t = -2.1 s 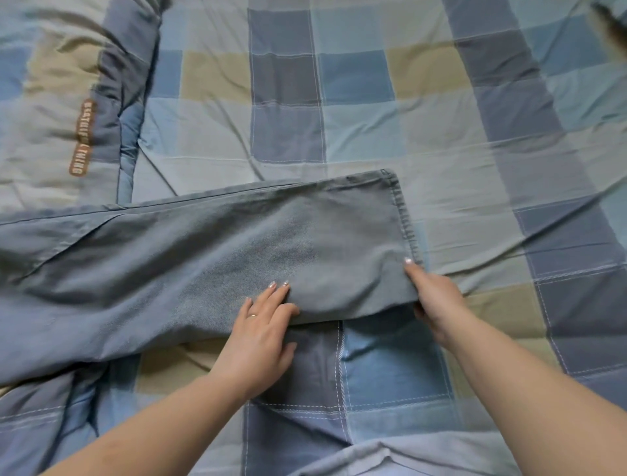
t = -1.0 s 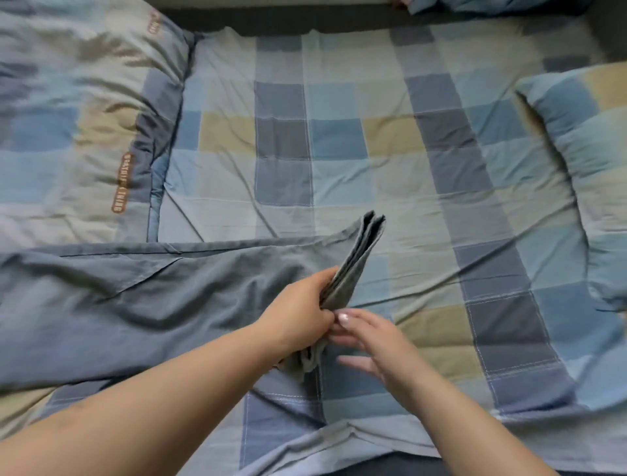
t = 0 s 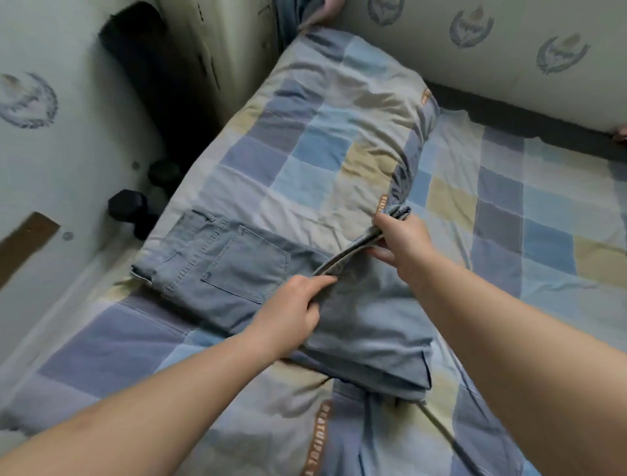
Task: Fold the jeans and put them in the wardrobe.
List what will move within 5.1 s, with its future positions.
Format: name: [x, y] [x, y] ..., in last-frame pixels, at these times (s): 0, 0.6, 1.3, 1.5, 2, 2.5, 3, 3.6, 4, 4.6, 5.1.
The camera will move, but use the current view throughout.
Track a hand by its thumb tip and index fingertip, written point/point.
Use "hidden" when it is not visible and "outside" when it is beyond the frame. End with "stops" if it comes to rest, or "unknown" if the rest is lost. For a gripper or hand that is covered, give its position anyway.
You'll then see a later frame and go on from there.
light blue jeans: [304, 290] [226, 274] [251, 276] [265, 280] [283, 290] [287, 287] [288, 289] [282, 277] [240, 246] [216, 257] [232, 265]
left hand: [314, 299]/[335, 271] [156, 243]/[175, 220] [303, 318]/[316, 310] [357, 360]/[364, 356] [352, 364]/[355, 362] [365, 381]/[363, 380] [363, 349]/[358, 315] [350, 278]/[353, 284] [262, 217]/[265, 214] [238, 202]/[249, 186] [293, 236]/[296, 229]
right hand: [374, 221]/[376, 220] [211, 186]/[214, 189] [351, 288]/[352, 283] [393, 285]/[390, 279] [390, 281]/[387, 280] [403, 260]/[400, 261] [365, 320]/[361, 319] [341, 310]/[349, 284] [208, 245]/[243, 217] [180, 315]/[182, 285] [224, 317]/[227, 305]

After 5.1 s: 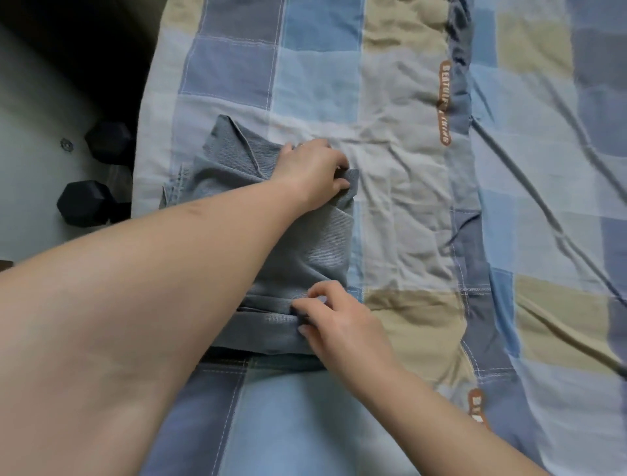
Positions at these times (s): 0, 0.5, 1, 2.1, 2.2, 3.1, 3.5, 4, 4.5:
light blue jeans: [274, 250] [271, 256] [259, 249] [241, 272] [232, 274] [220, 269] [249, 254] [251, 256] [324, 319]
left hand: [348, 174]/[345, 161] [329, 143]/[320, 142] [201, 163]/[180, 156] [157, 327]/[161, 318] [138, 338]/[152, 331] [118, 354]/[140, 333] [233, 267]/[219, 226] [212, 272]/[179, 215] [282, 329]/[255, 255]
right hand: [299, 334]/[296, 314] [311, 392]/[319, 372] [232, 307]/[233, 290] [229, 150]/[237, 153] [236, 120]/[233, 127] [198, 153]/[199, 128] [263, 270]/[264, 233] [293, 291]/[309, 228] [374, 331]/[373, 254]

